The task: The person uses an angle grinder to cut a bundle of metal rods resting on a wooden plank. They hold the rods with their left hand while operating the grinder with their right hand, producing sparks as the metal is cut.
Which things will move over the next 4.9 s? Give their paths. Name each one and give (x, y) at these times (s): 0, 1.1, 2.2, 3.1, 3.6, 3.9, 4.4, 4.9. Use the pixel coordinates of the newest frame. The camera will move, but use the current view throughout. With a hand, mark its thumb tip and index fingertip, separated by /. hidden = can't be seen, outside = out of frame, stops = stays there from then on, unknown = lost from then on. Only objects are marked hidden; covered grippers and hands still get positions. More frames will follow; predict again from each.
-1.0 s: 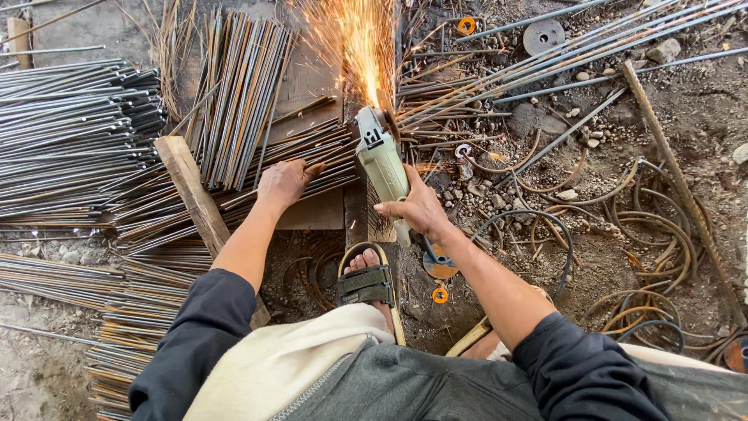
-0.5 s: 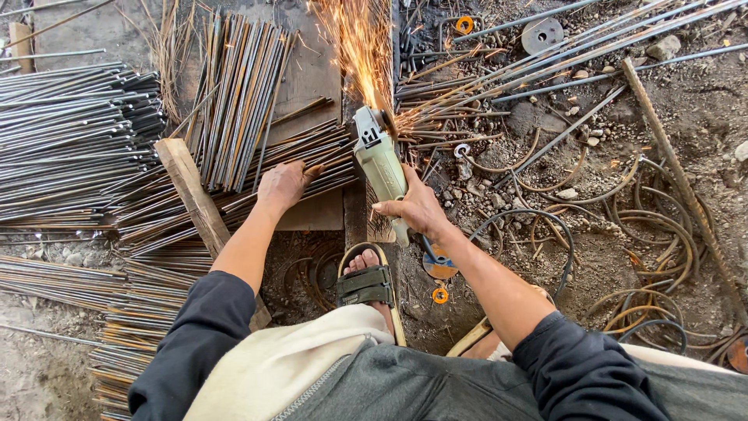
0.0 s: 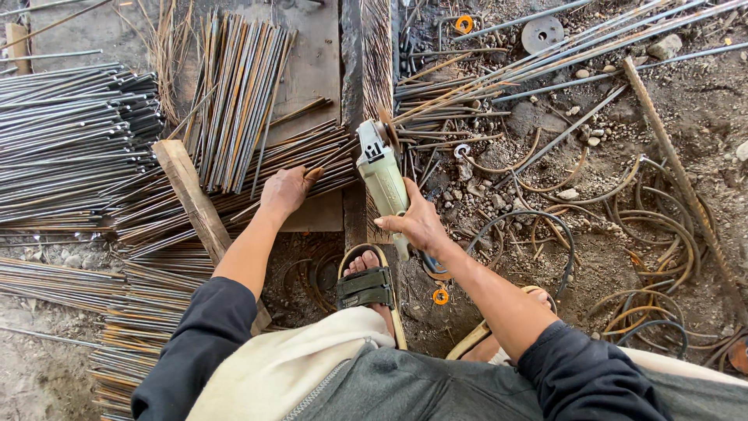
pale green angle grinder: (383, 178) (529, 106) outside outside outside outside (729, 107) (483, 159)
bundle of long metal rods: (549, 62) (549, 62) (549, 62) (573, 32) (599, 31) (599, 34) (470, 77) (446, 110)
bundle of short metal rods: (310, 175) (247, 102) hidden hidden hidden hidden hidden hidden
left hand: (320, 167)/(306, 183) (238, 100)/(240, 116) outside/(431, 32) (470, 77)/(472, 83) (476, 78)/(465, 88) (466, 80)/(488, 75) (312, 139)/(294, 156) (307, 171)/(294, 180)
right hand: (370, 220)/(398, 176) (520, 181)/(531, 125) outside/(722, 139) outside/(727, 178) outside outside (707, 193)/(682, 130) (474, 216)/(489, 168)

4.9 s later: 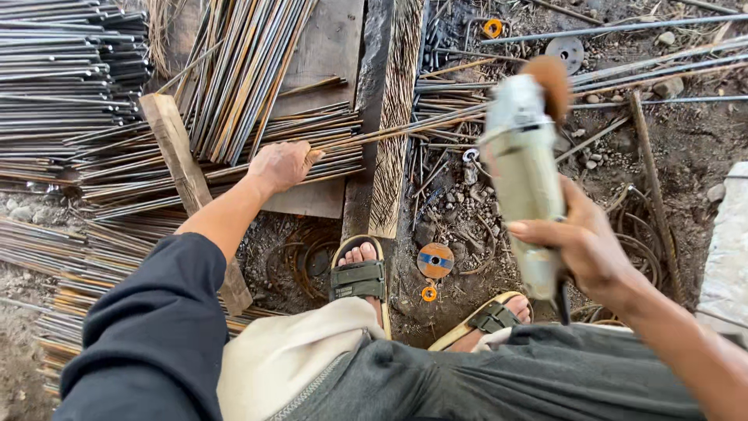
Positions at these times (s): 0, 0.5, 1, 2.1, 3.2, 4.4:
pale green angle grinder: (526, 175) (392, 155) (395, 159) (394, 164) (396, 165) (399, 168)
bundle of long metal rods: (473, 115) (517, 103) (520, 105) stops
left hand: (319, 153)/(302, 160) (308, 159)/(302, 161) stops
right hand: (514, 230)/(524, 183) (373, 204)/(405, 159) (376, 201)/(408, 160) (378, 206)/(406, 162) (378, 205)/(407, 162) (387, 209)/(413, 168)

